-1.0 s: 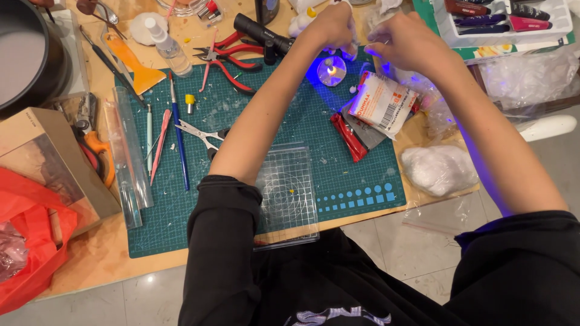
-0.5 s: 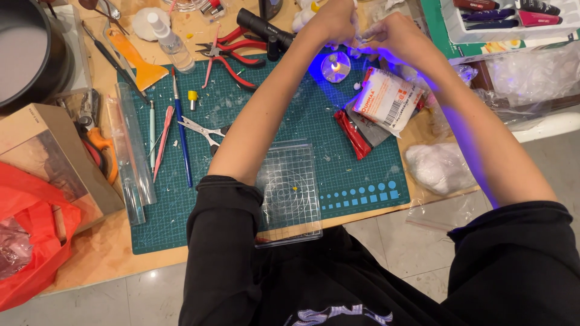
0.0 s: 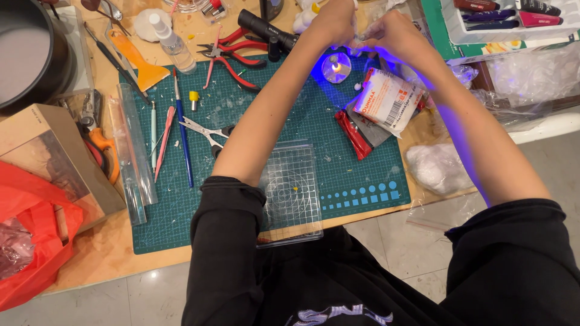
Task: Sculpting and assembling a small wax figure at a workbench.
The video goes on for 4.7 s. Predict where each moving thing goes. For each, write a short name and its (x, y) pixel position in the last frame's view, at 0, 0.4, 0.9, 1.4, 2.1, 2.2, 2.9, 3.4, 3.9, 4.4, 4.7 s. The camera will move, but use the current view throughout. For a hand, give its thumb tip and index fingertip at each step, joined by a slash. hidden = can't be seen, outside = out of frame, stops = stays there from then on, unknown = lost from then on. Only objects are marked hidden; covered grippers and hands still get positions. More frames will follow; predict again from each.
small white wax figure: (355, 48) (356, 46) (355, 47) (355, 47) (360, 36) stops
white and orange packet with barcode: (388, 101) (388, 101) (388, 101) (388, 101) (388, 101) (385, 91) (435, 101) (440, 105) (464, 110) stops
red and gray pouch: (365, 130) (365, 130) (365, 130) (365, 130) (365, 130) (365, 130) (365, 130) (386, 122) (398, 108) (396, 122) (399, 123)
left hand: (351, 43)/(352, 12) (351, 42)/(354, 6) (352, 41)/(356, 9) (355, 50)/(353, 11) (322, 26)/(322, 25) (328, 68)/(328, 65) (339, 133)/(354, 119) (346, 123)/(347, 82) (348, 98)/(340, 77) (380, 99)/(355, 82) (408, 79)/(381, 75)
right hand: (363, 47)/(366, 39) (364, 44)/(366, 38) (365, 47)/(365, 38) (374, 48)/(365, 39) (378, 90)/(380, 47) (373, 119)/(376, 61) (412, 124)/(437, 78) (408, 127)/(430, 82) (353, 143)/(371, 127) (367, 164)/(373, 162) (367, 165)/(377, 164)

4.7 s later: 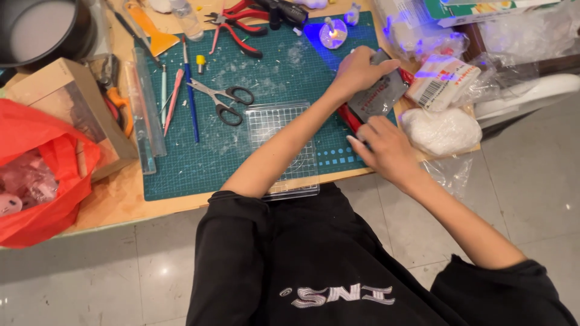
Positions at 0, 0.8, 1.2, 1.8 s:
red and gray pouch: (377, 93) (352, 93) (351, 89) (351, 99)
left hand: (395, 63)/(371, 62) (345, 84)/(347, 66) (338, 82)/(342, 70) (338, 96)/(338, 84)
right hand: (354, 141)/(363, 138) (369, 85)/(379, 62) (364, 75)/(370, 58) (372, 79)/(376, 80)

